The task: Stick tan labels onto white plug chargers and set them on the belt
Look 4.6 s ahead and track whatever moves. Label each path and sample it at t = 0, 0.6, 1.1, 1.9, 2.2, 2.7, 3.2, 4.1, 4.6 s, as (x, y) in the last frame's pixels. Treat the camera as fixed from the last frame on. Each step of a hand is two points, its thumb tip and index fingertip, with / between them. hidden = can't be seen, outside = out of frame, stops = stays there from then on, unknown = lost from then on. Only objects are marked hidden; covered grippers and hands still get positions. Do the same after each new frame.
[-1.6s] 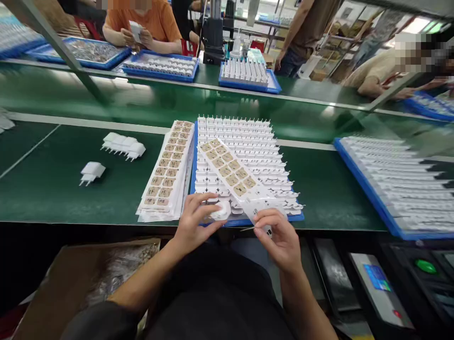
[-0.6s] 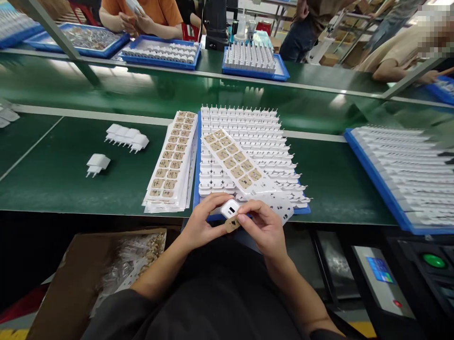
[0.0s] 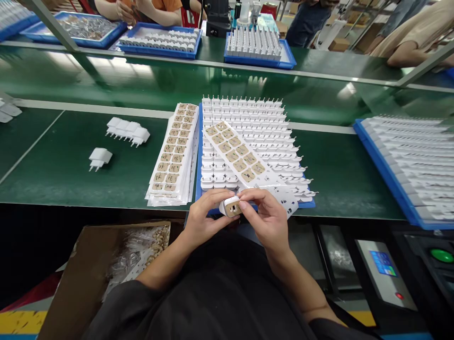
white plug charger: (229, 205) (230, 204) (231, 204) (236, 206) (238, 206) (228, 207) (157, 190) (105, 160) (105, 160)
tan label: (233, 209) (231, 207) (229, 208) (231, 214) (233, 215) (225, 208) (213, 198) (215, 199) hidden
left hand: (237, 215)/(234, 195) (236, 212)/(234, 195) (234, 209)/(234, 196) (236, 210)/(233, 204) (237, 211)/(237, 210) (233, 212)/(225, 197) (171, 191)/(158, 179) (146, 154)/(135, 146) (240, 182)/(246, 167)
right hand: (241, 202)/(241, 202) (237, 202)/(239, 200) (236, 200)/(235, 202) (235, 203)/(236, 202) (237, 204)/(238, 204) (233, 209)/(231, 211) (220, 192)/(213, 192) (275, 181)/(269, 178) (249, 171)/(246, 165)

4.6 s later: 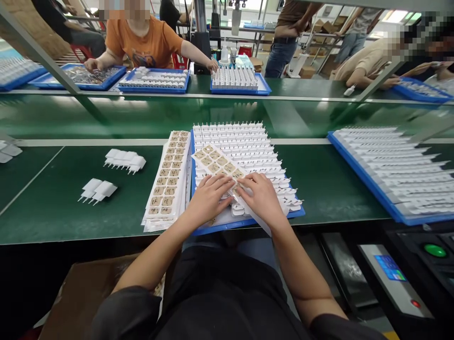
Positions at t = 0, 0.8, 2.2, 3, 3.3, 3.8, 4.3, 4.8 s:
white plug charger: hidden hidden (215, 206) (220, 215) (221, 215) (221, 216) (220, 217) (222, 213)
tan label: hidden (239, 183) (215, 234) (227, 216) (224, 217) stops
left hand: (232, 197)/(236, 183) (232, 194)/(235, 180) (205, 205)/(204, 194) (220, 227)/(219, 205) (222, 226)/(220, 205) (222, 227)/(221, 206) (222, 226)/(222, 208) (225, 222)/(218, 212)
right hand: (239, 187)/(236, 181) (241, 181)/(237, 183) (223, 226)/(223, 227) (235, 209)/(235, 208) (232, 210)/(233, 209) (229, 212)/(231, 210) stops

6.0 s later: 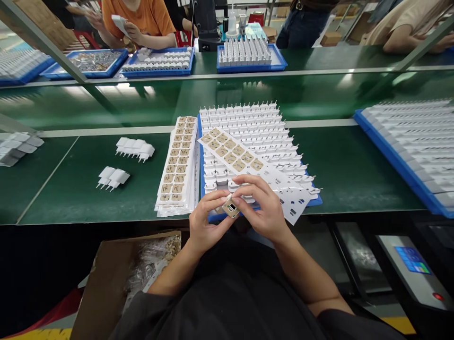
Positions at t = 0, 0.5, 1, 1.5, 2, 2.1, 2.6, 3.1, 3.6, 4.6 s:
white plug charger: (230, 205) (224, 207) (226, 208) (225, 207) (194, 193) (179, 192) (111, 177) (106, 180) stops
tan label: (231, 209) (229, 211) (231, 212) (229, 210) (224, 200) (221, 201) (221, 202) (221, 202) hidden hidden
left hand: (234, 215)/(227, 201) (230, 215)/(225, 203) (232, 214)/(227, 206) (231, 213)/(226, 205) (206, 202)/(192, 187) (191, 198)/(178, 184) (121, 177)/(110, 173) (162, 166)/(158, 158) (253, 161)/(254, 154) (251, 163)/(257, 154)
right hand: (238, 198)/(233, 199) (231, 205)/(228, 197) (233, 201)/(230, 202) (233, 203)/(229, 202) (232, 199)/(225, 200) (228, 196)/(221, 198) (234, 194)/(228, 193) (267, 170)/(259, 165) (258, 158)/(256, 154) (267, 157)/(264, 159)

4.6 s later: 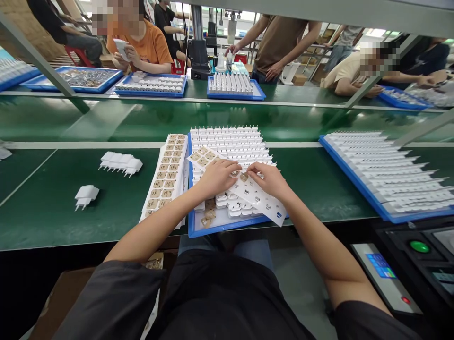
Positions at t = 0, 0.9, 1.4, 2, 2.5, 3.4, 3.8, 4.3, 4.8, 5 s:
white plug charger: (199, 206) (199, 206) (199, 206) (195, 207) (210, 216) (210, 224) (210, 224) (209, 224) (210, 220) (211, 220)
tan label: (243, 178) (253, 173) (236, 187) (213, 241) (209, 241) (216, 227) stops
left hand: (236, 178)/(241, 170) (240, 167)/(238, 162) (228, 188)/(224, 176) (195, 213)/(186, 204) (203, 224)/(208, 210) (214, 236)/(215, 213) (215, 235)/(216, 213) (216, 235)/(216, 214) (214, 235)/(207, 217) (217, 234)/(208, 218)
right hand: (250, 172)/(247, 174) (254, 172)/(249, 163) (241, 183)/(244, 185) (219, 233)/(220, 236) (215, 234)/(217, 235) (222, 219)/(223, 220) (221, 220)/(222, 220) (217, 218)/(220, 220) (215, 228)/(215, 215) (218, 220)/(218, 217)

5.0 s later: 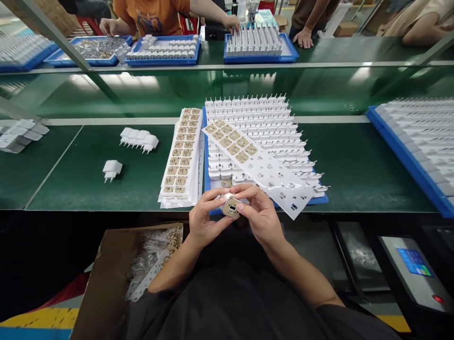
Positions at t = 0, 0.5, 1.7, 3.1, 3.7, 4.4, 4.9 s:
white plug charger: (231, 204) (231, 203) (203, 192) (121, 169) stops
white plug charger: hidden hidden hidden hidden hidden (222, 172) (227, 198)
tan label: (232, 208) (234, 208) (224, 196) (222, 191) (222, 191) hidden hidden
tan label: hidden hidden hidden (242, 155) (246, 158) (238, 209) (229, 211)
left hand: (235, 216)/(226, 201) (238, 211)/(233, 206) (207, 201)/(200, 185) (237, 156)/(240, 147) (234, 153)/(240, 147) (225, 180)/(219, 171) (230, 211)/(227, 185)
right hand: (237, 203)/(237, 200) (234, 202)/(239, 201) (232, 192)/(227, 192) (245, 154)/(243, 149) (250, 152)/(249, 154) (248, 206)/(244, 209) (239, 203)/(236, 203)

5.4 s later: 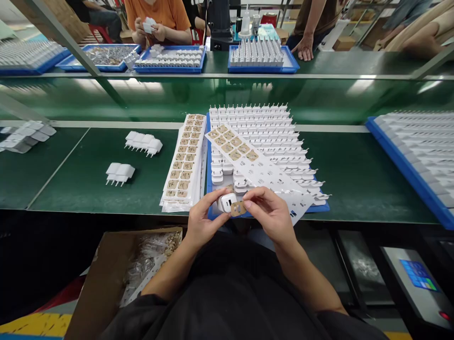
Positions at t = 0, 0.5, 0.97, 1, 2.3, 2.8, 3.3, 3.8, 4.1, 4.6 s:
white plug charger: (227, 202) (229, 204) (230, 205) (230, 205) (228, 204) (232, 208) (233, 209) (225, 203) (206, 192) (143, 172)
tan label: (238, 208) (234, 207) (234, 207) (234, 207) (228, 204) (233, 212) (234, 214) (227, 214) (223, 199) (219, 198)
left hand: (230, 213)/(225, 190) (233, 217)/(227, 197) (233, 218)/(228, 197) (233, 218)/(228, 197) (231, 215)/(220, 201) (238, 216)/(231, 214) (239, 216)/(230, 216) (232, 212)/(219, 201) (213, 201)/(198, 190) (148, 171)/(142, 166)
right hand: (244, 201)/(243, 201) (241, 200)/(241, 199) (242, 200)/(241, 200) (242, 200)/(241, 200) (228, 216)/(233, 193) (235, 205)/(237, 202) (238, 205)/(238, 204) (235, 224)/(234, 226) (227, 199)/(221, 198) (230, 200)/(223, 197)

